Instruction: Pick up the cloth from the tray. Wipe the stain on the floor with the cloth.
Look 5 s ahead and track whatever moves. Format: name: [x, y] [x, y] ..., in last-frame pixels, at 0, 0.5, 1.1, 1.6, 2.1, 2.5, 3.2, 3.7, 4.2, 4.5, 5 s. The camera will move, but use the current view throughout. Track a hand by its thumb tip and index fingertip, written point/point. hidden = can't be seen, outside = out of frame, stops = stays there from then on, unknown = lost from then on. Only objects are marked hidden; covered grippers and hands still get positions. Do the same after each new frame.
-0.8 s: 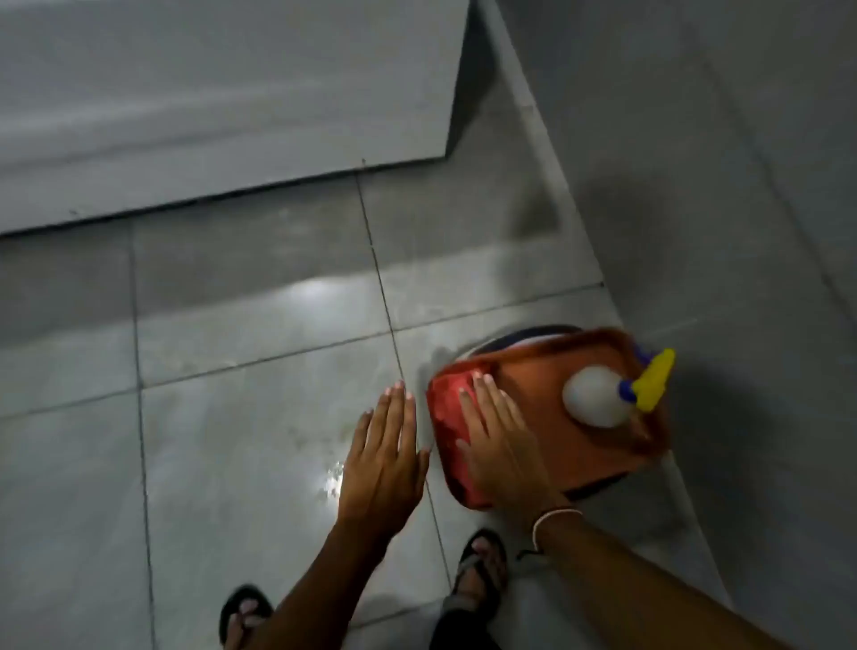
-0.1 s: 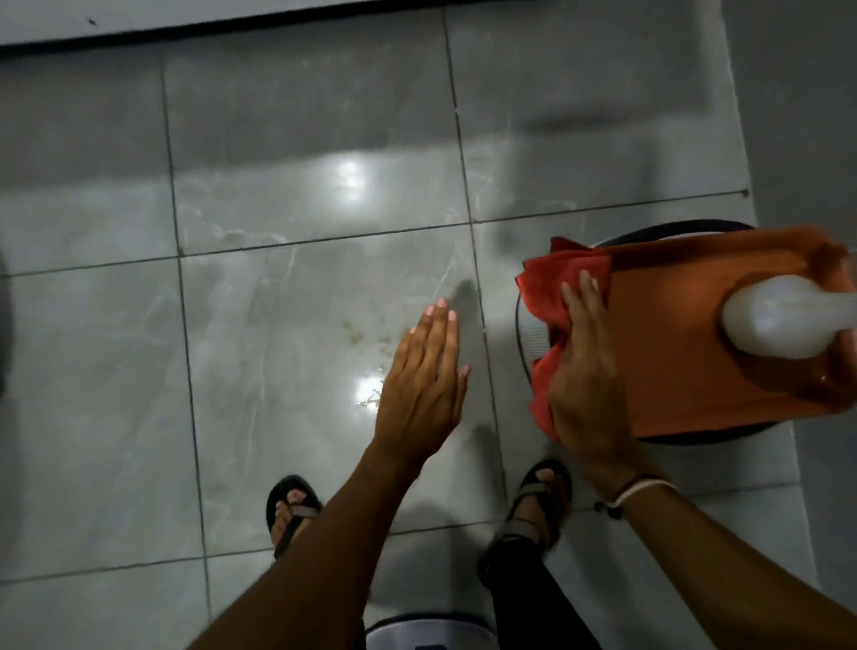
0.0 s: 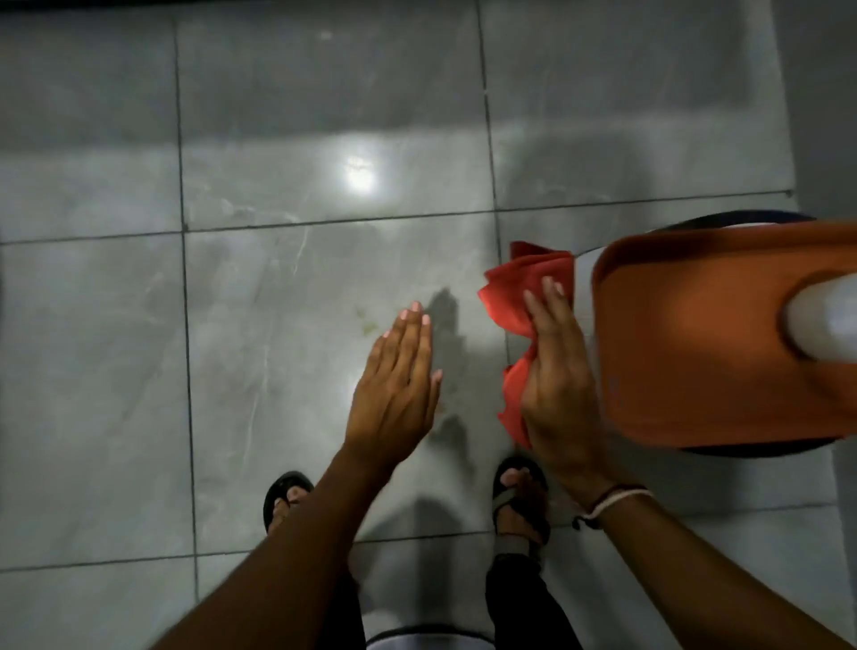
red cloth: [529, 328] [439, 405] [429, 344] [400, 277] [445, 390] [369, 305] [395, 288] [396, 305] [396, 332] [390, 351] [351, 273]
left hand: [434, 366]/[418, 318] [303, 392]/[286, 363] [289, 388]/[271, 356] [287, 388]/[273, 355] [286, 389]/[273, 355] [277, 387]/[256, 357] stops
right hand: [547, 351]/[542, 295] [437, 430]/[421, 408] [413, 369]/[409, 333] [378, 287]/[384, 252] [432, 405]/[427, 371] [348, 325]/[347, 289] [371, 312]/[370, 276] [372, 331]/[375, 291] [370, 371]/[372, 332] [368, 388]/[365, 349] [323, 297]/[323, 260]

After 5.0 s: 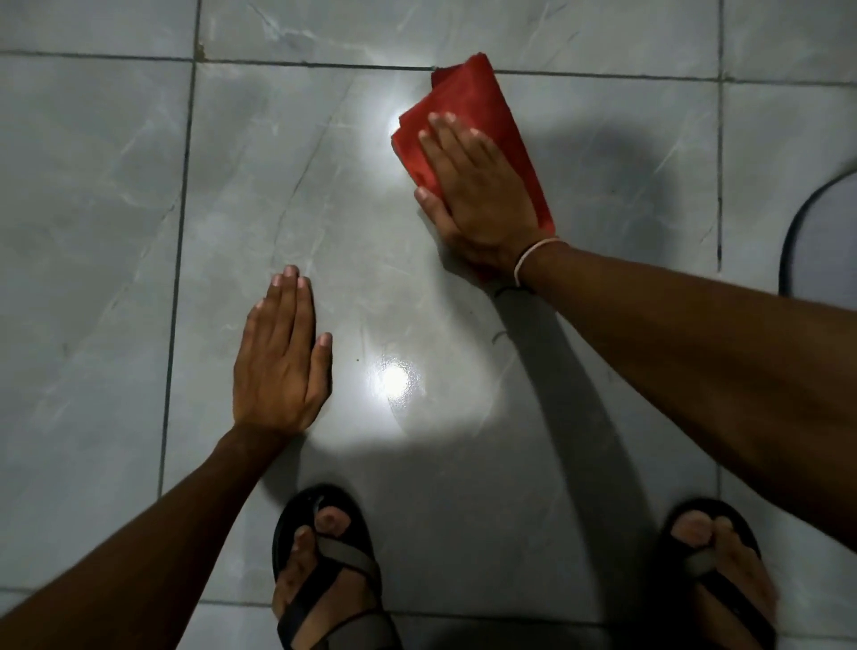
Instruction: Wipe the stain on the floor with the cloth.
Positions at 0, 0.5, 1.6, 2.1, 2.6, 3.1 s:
red cloth: [471, 150] [558, 255] [548, 180] [457, 419] [566, 256] [460, 233]
right hand: [418, 186]/[425, 124] [530, 300]/[510, 253] [516, 212]/[505, 166] [427, 471]/[402, 418] [531, 284]/[532, 227] [458, 266]/[417, 230]

